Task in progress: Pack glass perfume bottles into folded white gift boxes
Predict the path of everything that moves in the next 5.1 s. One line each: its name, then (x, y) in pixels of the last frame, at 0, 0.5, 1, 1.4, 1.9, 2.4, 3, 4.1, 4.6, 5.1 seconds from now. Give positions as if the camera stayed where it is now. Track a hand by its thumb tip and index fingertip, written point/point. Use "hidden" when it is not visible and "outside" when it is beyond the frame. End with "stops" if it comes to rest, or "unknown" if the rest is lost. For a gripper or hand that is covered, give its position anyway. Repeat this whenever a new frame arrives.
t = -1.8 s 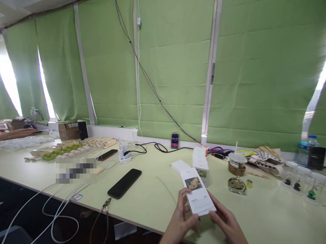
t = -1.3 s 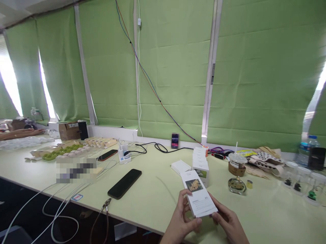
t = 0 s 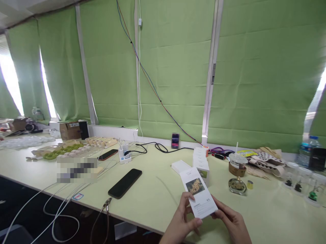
white gift box with yellow flower picture: (198, 193) (194, 190) (214, 215) (215, 217) (215, 215) (210, 213) (211, 214) (206, 209) (206, 203) (205, 197)
plain white cardboard insert: (180, 166) (180, 166) (180, 166) (180, 166) (180, 166) (180, 166) (180, 166) (180, 166) (181, 167) (172, 158)
left hand: (202, 221)/(193, 202) (190, 202)/(192, 198) (202, 230)/(196, 192) (201, 234)/(200, 196) (205, 233)/(209, 198) (207, 223)/(202, 196) (199, 191)/(200, 210) (195, 193)/(196, 188) (184, 171)/(173, 161) (173, 158)/(167, 156)
right hand: (215, 208)/(210, 197) (218, 205)/(211, 196) (234, 211)/(220, 199) (234, 207)/(227, 206) (229, 205)/(220, 200) (224, 206)/(217, 203) (225, 206)/(219, 205) (217, 208)/(214, 191) unknown

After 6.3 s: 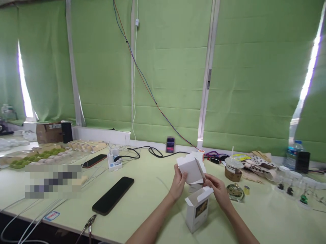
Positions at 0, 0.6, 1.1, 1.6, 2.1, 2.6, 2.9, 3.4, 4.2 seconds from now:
white gift box with yellow flower picture: (198, 210) (198, 210) (198, 210) (198, 210) (198, 210) (205, 210) (211, 205) (204, 196) (204, 195)
plain white cardboard insert: (192, 169) (196, 172) (197, 172) (198, 173) (203, 178) (222, 168) (223, 170) (211, 176) (212, 181)
left hand: (186, 170)/(184, 167) (191, 176)/(192, 168) (193, 178)/(194, 168) (192, 177)/(192, 168) (196, 182)/(192, 173) (201, 217)/(199, 194) (205, 213)/(207, 200) (198, 197)/(198, 185) (198, 198)/(200, 187)
right hand: (206, 180)/(202, 175) (206, 180)/(206, 174) (209, 178)/(207, 173) (206, 182)/(205, 172) (210, 180)/(210, 173) (229, 172)/(233, 170) (231, 172)/(230, 171) (223, 175)/(222, 173) (223, 179)/(223, 176)

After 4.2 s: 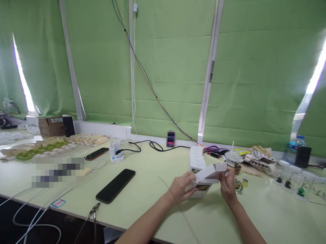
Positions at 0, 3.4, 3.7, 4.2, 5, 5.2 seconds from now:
white gift box with yellow flower picture: (203, 186) (201, 186) (201, 186) (203, 185) (209, 210) (211, 212)
plain white cardboard insert: (210, 174) (223, 228) (222, 221) (231, 158) (218, 193) (221, 198)
right hand: (222, 172)/(222, 169) (245, 238)/(227, 227) (235, 214)/(231, 226) (254, 162)/(250, 165) (238, 189)/(228, 185) (243, 200)/(235, 193)

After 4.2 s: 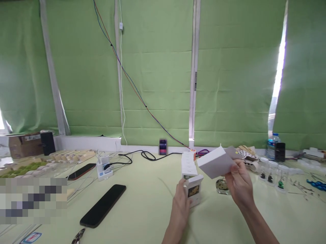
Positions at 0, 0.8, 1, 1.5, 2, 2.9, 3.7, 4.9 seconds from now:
white gift box with yellow flower picture: (193, 192) (200, 217) (201, 219) (197, 225) (201, 227) (204, 225) (198, 210) (194, 198)
plain white cardboard insert: (216, 162) (207, 198) (210, 203) (209, 214) (206, 213) (203, 211) (197, 196) (194, 192)
left hand: (192, 201)/(187, 181) (188, 213)/(191, 200) (188, 214)/(192, 203) (188, 218)/(193, 209) (186, 221)/(194, 211) (192, 225)/(201, 215) (186, 206)/(191, 193) (190, 195)/(187, 187)
right hand: (234, 164)/(232, 167) (224, 192)/(216, 189) (229, 202)/(222, 196) (219, 211)/(212, 207) (217, 220)/(217, 205) (211, 211)/(204, 205) (210, 205)/(206, 189) (200, 200)/(200, 188)

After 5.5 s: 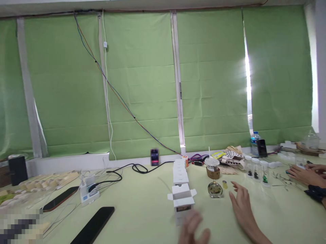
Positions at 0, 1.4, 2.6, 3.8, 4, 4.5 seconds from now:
round glass perfume bottle: (215, 190) (208, 195) (206, 196) (210, 198) stops
left hand: (205, 236)/(206, 223) (209, 203)/(207, 192) (208, 201)/(205, 189) (213, 202)/(207, 189) (213, 204)/(209, 190) (213, 203)/(212, 192)
right hand: (228, 192)/(229, 183) (221, 196)/(220, 195) (221, 195)/(218, 195) (220, 194)/(217, 193) (220, 194)/(218, 192) (219, 197)/(218, 196)

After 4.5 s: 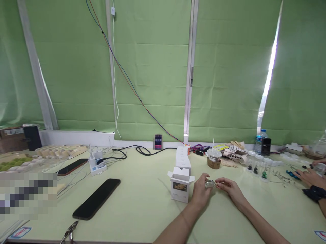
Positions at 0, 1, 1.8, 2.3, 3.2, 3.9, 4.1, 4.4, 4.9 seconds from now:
plain white cardboard insert: (181, 174) (181, 174) (181, 174) (181, 174) (181, 174) (181, 174) (181, 174) (185, 175) (185, 180)
round glass perfume bottle: (209, 184) (210, 183) (210, 184) (212, 186) (210, 185) (210, 189) (209, 190) (208, 178) (184, 174)
left hand: (210, 188)/(211, 179) (209, 188)/(208, 178) (209, 189)/(210, 178) (209, 191)/(212, 182) (208, 188)/(209, 181) (198, 190)/(201, 181) (179, 170)/(177, 164) (185, 186)/(182, 170) (185, 190)/(179, 170)
right hand: (217, 183)/(216, 183) (219, 179)/(214, 182) (220, 180)/(216, 184) (219, 181)/(220, 193) (220, 180)/(220, 187) (214, 189)/(207, 177) (214, 188)/(206, 178) (214, 179)/(214, 169) (191, 172)/(191, 162)

